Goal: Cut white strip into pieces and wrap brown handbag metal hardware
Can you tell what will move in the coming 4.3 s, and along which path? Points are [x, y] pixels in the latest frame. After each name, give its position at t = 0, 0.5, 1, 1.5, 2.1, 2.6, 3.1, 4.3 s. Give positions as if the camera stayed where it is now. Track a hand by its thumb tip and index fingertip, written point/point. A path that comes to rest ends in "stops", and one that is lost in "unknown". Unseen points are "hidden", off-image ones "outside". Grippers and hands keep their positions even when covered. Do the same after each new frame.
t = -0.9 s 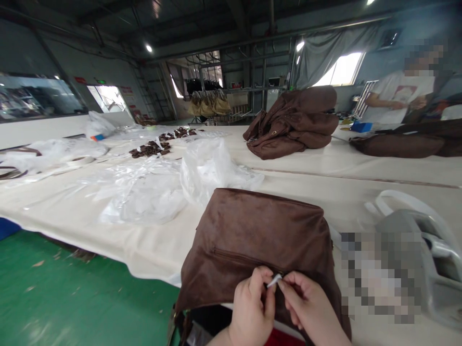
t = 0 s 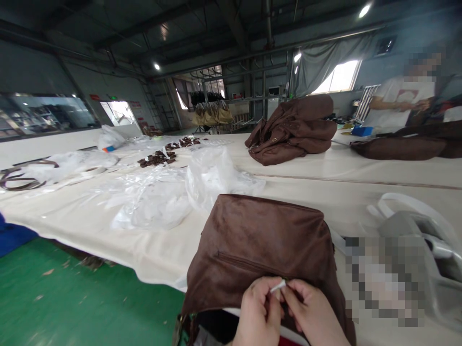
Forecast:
small white wrapping piece: [279, 286] [276, 288] [281, 282] [290, 285] [284, 281] hidden hidden [282, 271]
left hand: [277, 293]/[282, 286] [274, 300]/[273, 278] [275, 295]/[286, 282] [246, 291]/[254, 273] [280, 268]/[280, 262] [285, 272]/[282, 268] [285, 277]/[284, 273] [214, 234]/[214, 222]
right hand: [279, 287]/[281, 301] [285, 288]/[284, 303] [285, 286]/[284, 305] [282, 284]/[286, 304] [290, 287]/[281, 286] [297, 286]/[288, 287] [295, 277]/[296, 281] [309, 295]/[307, 290]

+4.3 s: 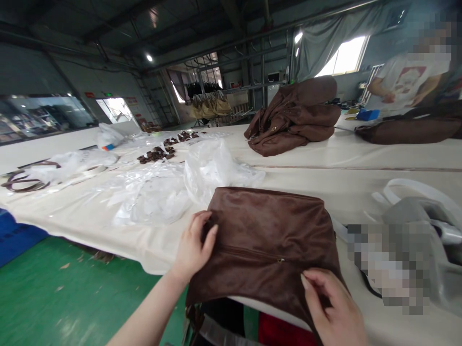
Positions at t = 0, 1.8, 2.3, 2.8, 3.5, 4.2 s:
brown handbag: [267, 250] [266, 244] [276, 237] [280, 239] [243, 246] [237, 245]
long white strip: [348, 238] hidden [313, 264] outside outside outside
left hand: [212, 227]/[212, 215] [197, 237]/[197, 232] [225, 242]/[224, 226] [186, 294]/[184, 306] outside outside
right hand: [310, 284]/[308, 279] [361, 244]/[352, 237] [317, 286]/[316, 275] unknown

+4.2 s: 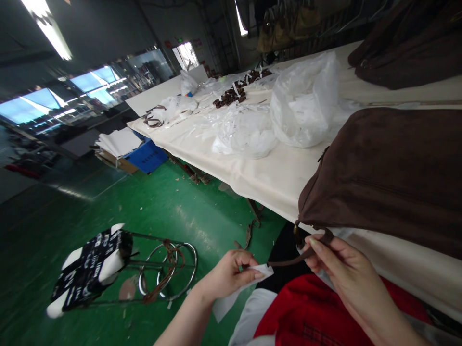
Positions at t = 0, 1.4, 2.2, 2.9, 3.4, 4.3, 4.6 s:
brown handbag: [390, 183] [408, 184] [411, 185] [415, 186] [430, 185] [444, 192] [443, 193]
long white strip: [240, 288] hidden [251, 275] [263, 278] [258, 286] [281, 264] [294, 248]
right hand: [312, 242]/[306, 241] [310, 246]/[304, 247] [317, 242]/[311, 246] [306, 240]/[302, 239] [301, 240]/[298, 242] [306, 236]/[302, 241] [308, 237]/[305, 234]

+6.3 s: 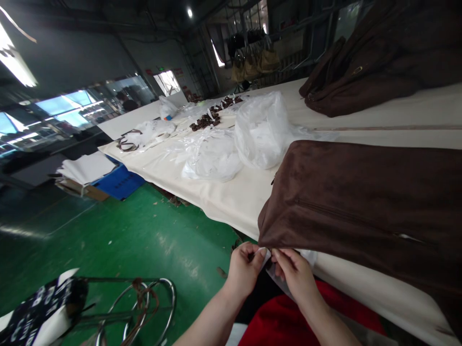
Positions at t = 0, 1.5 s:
left hand: [266, 248]/[265, 259] [257, 266]/[263, 265]
right hand: [274, 249]/[271, 256] [265, 256]/[271, 273]

